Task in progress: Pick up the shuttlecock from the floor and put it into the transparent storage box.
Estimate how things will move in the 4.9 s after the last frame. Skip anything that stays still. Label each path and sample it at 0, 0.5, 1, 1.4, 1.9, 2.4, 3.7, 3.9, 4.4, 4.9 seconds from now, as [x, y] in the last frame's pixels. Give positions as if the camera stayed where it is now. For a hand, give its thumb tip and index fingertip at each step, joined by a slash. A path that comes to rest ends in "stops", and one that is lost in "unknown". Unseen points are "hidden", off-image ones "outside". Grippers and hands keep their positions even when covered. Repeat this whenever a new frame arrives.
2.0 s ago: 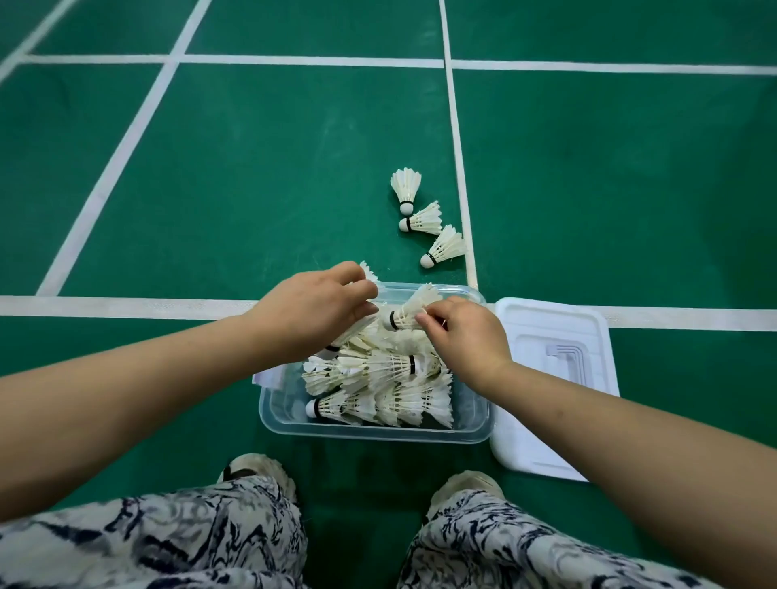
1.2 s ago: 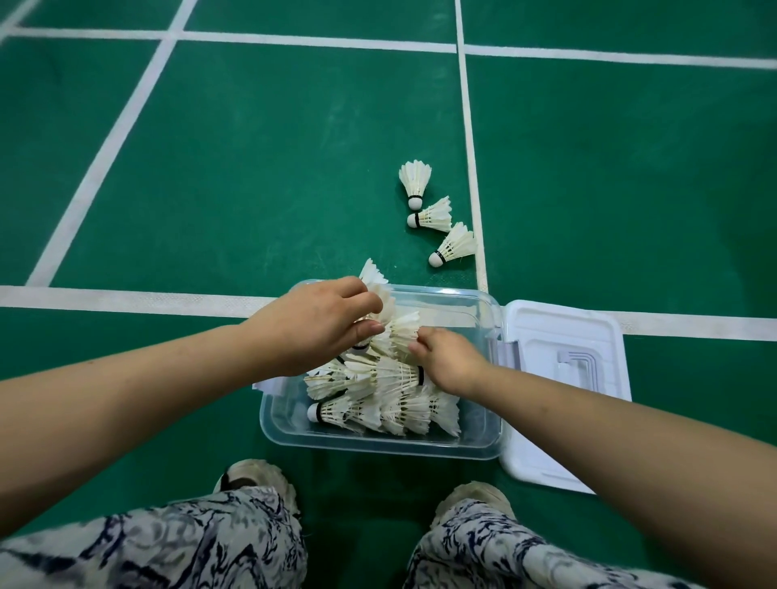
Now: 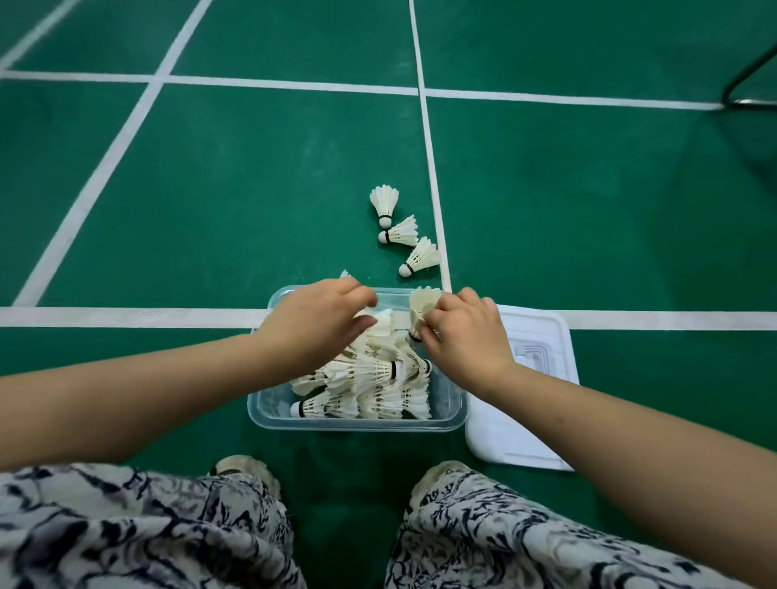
white feather shuttlecock: [399, 232] [399, 232] [399, 232] [399, 232] [399, 232] [399, 232] [392, 236] [381, 234] [383, 208] [379, 239]
white feather shuttlecock: [420, 257] [420, 257] [420, 257] [420, 257] [420, 257] [416, 253] [396, 258] [389, 257] [395, 230] [402, 273]
white feather shuttlecock: [345, 276] [345, 276] [345, 276] [345, 276] [345, 276] [345, 276] [342, 263] [339, 253] [363, 217] [358, 271]
white feather shuttlecock: [424, 311] [395, 324] stops
left hand: [376, 313]/[373, 299] [338, 304]/[317, 315] [316, 304]/[289, 317] [303, 290]/[284, 282] [342, 228]/[340, 199] [345, 302]/[353, 262] [340, 281]/[333, 248] [336, 272]/[332, 232] [359, 223]/[348, 220] [356, 271]/[348, 273]
right hand: [416, 317]/[423, 321] [410, 329]/[410, 346] [414, 327]/[408, 321] [402, 299]/[397, 292] [413, 241]/[411, 237] [408, 262]/[421, 238] [398, 234]/[400, 237] [389, 231]/[391, 236] [391, 199]/[391, 203] [385, 233]/[387, 231]

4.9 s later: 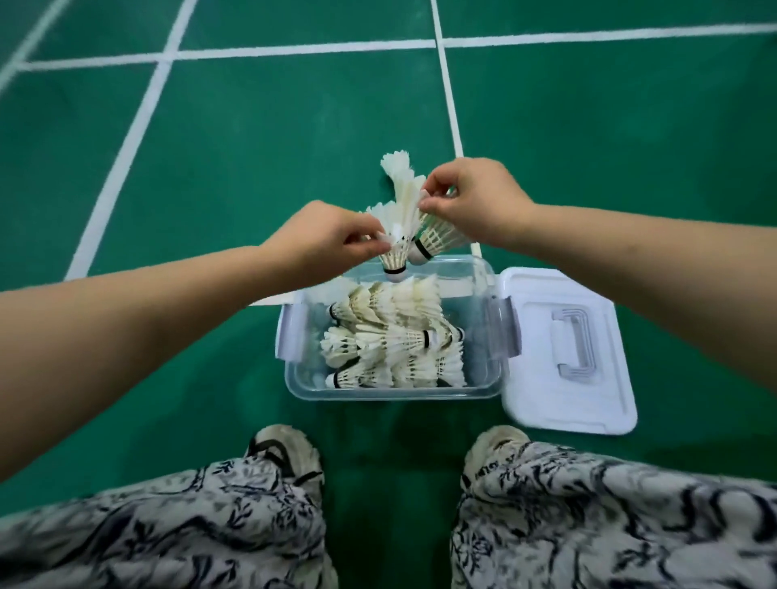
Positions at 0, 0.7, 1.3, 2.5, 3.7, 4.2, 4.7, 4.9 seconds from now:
white feather shuttlecock: [410, 204] [397, 330] [349, 366] [411, 279] [406, 287] [401, 308] [387, 323] [376, 319]
white feather shuttlecock: [436, 239] [426, 351] [377, 386] [433, 330] [423, 327] [413, 349] [406, 363] [401, 361]
white feather shuttlecock: [391, 239] [353, 287] [360, 304] [381, 358] [358, 352] [360, 367] [343, 366] [343, 366]
left hand: [388, 240]/[379, 243] [351, 287]/[344, 291] [350, 295]/[352, 304] [389, 311]/[389, 272] [363, 360]/[330, 368] [374, 376]/[344, 376] [377, 370]/[369, 334] [388, 355]/[386, 296]
right hand: [417, 197]/[419, 196] [410, 314]/[420, 323] [359, 364]/[364, 366] [417, 299]/[425, 295] [427, 286]/[411, 301] [413, 313]/[405, 322] [405, 325]/[390, 335] [397, 326]/[386, 332]

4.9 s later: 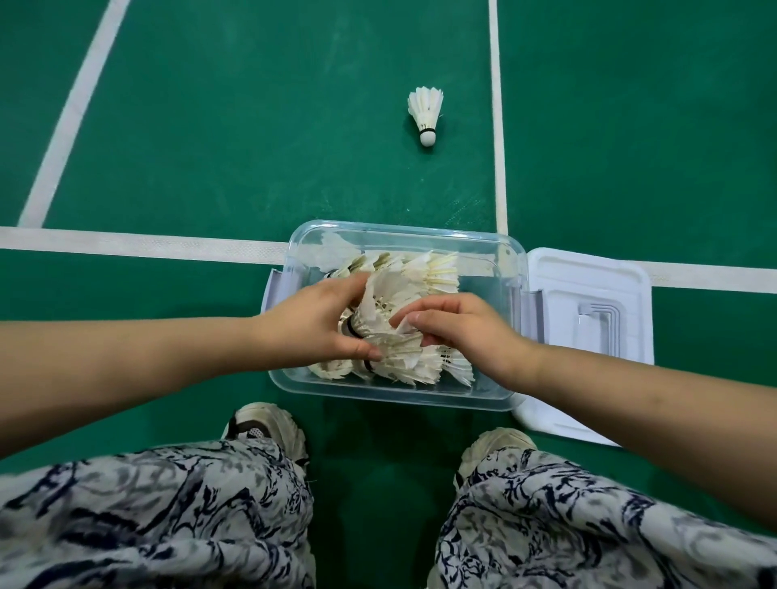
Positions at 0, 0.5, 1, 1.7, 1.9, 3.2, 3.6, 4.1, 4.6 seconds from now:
white feather shuttlecock: [425, 114] [425, 114] [425, 114] [425, 114] [425, 114] [419, 103] [426, 141] [430, 136] [451, 265]
white feather shuttlecock: [379, 306] [355, 323] hidden hidden hidden hidden hidden hidden hidden
white feather shuttlecock: [404, 359] [417, 336] [410, 356] [387, 361] [387, 357] hidden hidden hidden hidden
white feather shuttlecock: [331, 362] [331, 362] [355, 366] hidden hidden hidden hidden hidden hidden
left hand: [389, 352]/[393, 277] [338, 349]/[320, 337] [350, 362]/[352, 351] [364, 375]/[384, 331] [370, 356]/[377, 323] [388, 117]/[380, 129] [384, 121]/[377, 126] [419, 126]/[406, 129] [448, 263]/[433, 238]
right hand: [403, 318]/[389, 324] [431, 335]/[414, 299] [421, 350]/[415, 307] [386, 366]/[390, 333] [394, 344]/[398, 324] [417, 117]/[413, 111] [426, 120]/[405, 125] [427, 107]/[418, 97] [456, 219]/[460, 194]

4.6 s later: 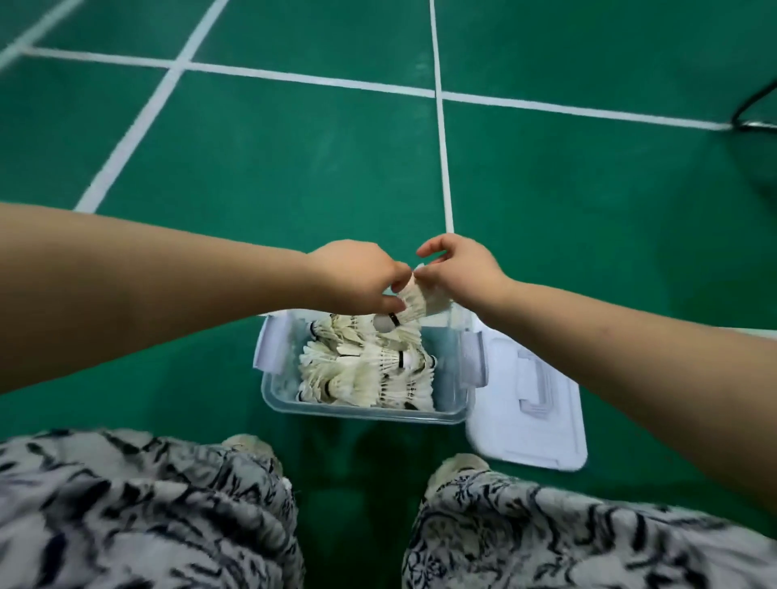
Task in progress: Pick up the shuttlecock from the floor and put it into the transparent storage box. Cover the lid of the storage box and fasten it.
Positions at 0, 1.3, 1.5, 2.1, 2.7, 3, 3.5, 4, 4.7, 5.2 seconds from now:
white feather shuttlecock: [410, 304] [373, 386] [373, 386] [373, 386] [373, 386] [373, 386] hidden hidden hidden hidden
white shuttlecock: [320, 304] [320, 304] [320, 304] [328, 277] [377, 274] [408, 338] [406, 383] [397, 388] [409, 389] [409, 389]
left hand: [407, 300]/[397, 284] [306, 262]/[302, 262] [311, 278]/[304, 276] [322, 259]/[333, 261] [384, 240]/[394, 239] [420, 306]/[425, 301] [382, 364]/[370, 366] [386, 404]/[392, 392] [486, 350]/[483, 346] [518, 349]/[527, 327]
right hand: [412, 270]/[414, 254] [329, 262]/[350, 257] [326, 264]/[345, 260] [336, 267]/[352, 263] [384, 256]/[388, 251] [414, 324]/[429, 325] [409, 389]/[415, 387] [405, 395]/[415, 400] [482, 359]/[480, 369] [520, 385]/[538, 370]

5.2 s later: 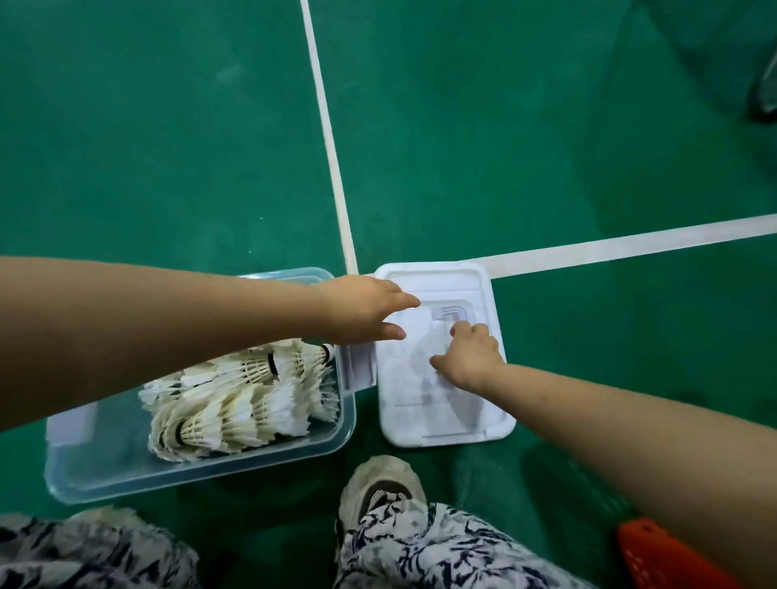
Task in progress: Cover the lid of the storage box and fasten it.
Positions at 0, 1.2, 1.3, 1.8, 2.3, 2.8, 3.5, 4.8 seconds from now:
white box lid with grey handle: [442, 352] [502, 329] [472, 320] [218, 380] [204, 380] [214, 377] [223, 372] [208, 370]
left hand: [411, 329]/[424, 293] [381, 349]/[405, 294] [353, 344]/[378, 288] [169, 338]/[160, 293] [166, 357]/[165, 320] [148, 365]/[134, 299] [86, 369]/[55, 391] [104, 322]/[69, 268]
right hand: [435, 356]/[456, 331] [521, 286]/[494, 285] [489, 276]/[462, 276] [237, 329]/[199, 350] [213, 340]/[192, 347] [260, 337]/[274, 316] [325, 322]/[356, 336] [286, 297]/[308, 244]

